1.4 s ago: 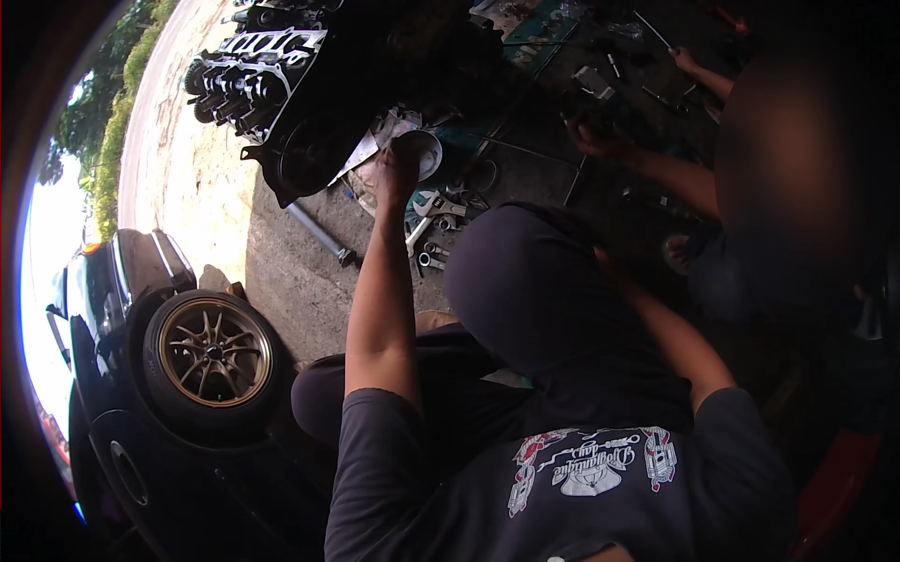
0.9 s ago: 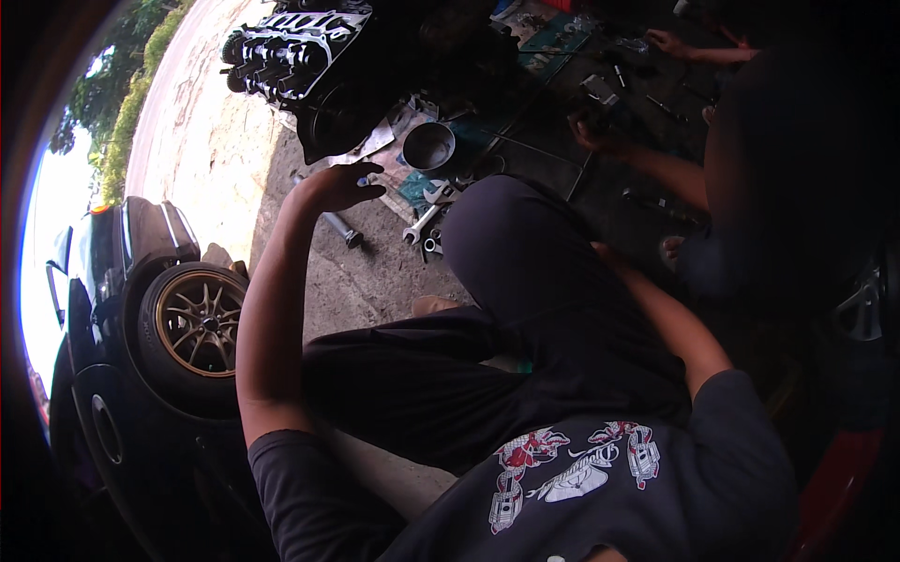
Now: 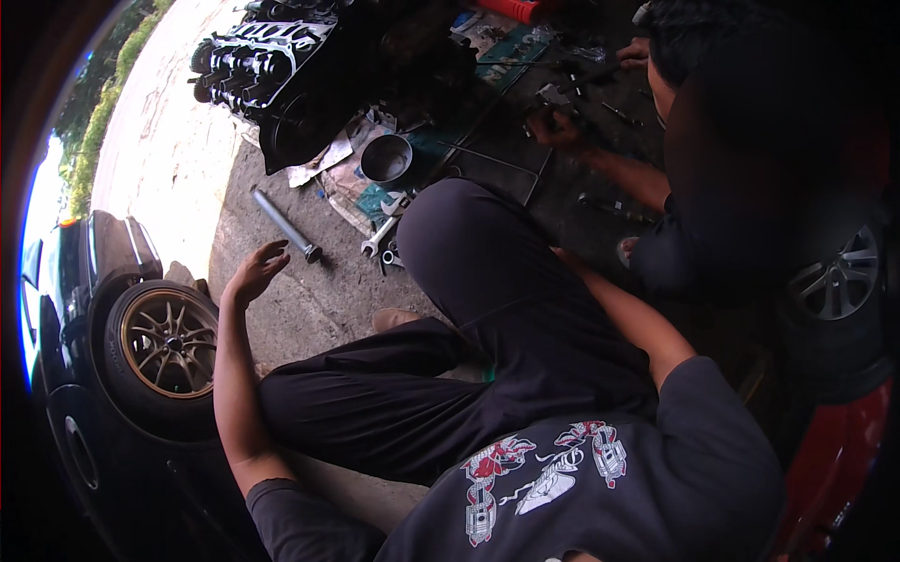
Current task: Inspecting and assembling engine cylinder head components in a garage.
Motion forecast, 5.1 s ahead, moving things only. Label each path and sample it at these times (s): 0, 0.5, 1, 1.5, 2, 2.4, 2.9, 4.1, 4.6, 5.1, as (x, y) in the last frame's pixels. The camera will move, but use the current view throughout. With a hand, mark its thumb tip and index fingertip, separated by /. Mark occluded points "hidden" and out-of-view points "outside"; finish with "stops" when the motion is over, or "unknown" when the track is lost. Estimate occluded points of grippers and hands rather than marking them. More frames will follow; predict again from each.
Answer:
left hand: (288, 255)/(286, 239) (284, 260)/(283, 245) (287, 257)/(285, 243) (285, 258)/(283, 244) (300, 243)/(302, 228) (326, 232)/(329, 216) (315, 232)/(317, 219) stops
right hand: (541, 256)/(542, 258) (541, 257)/(542, 260) (542, 260)/(543, 261) (541, 261)/(543, 261) (536, 252)/(534, 249) (578, 157)/(588, 144) (576, 163)/(585, 157) (581, 147)/(585, 146) (574, 163)/(576, 159) (572, 166)/(575, 161)

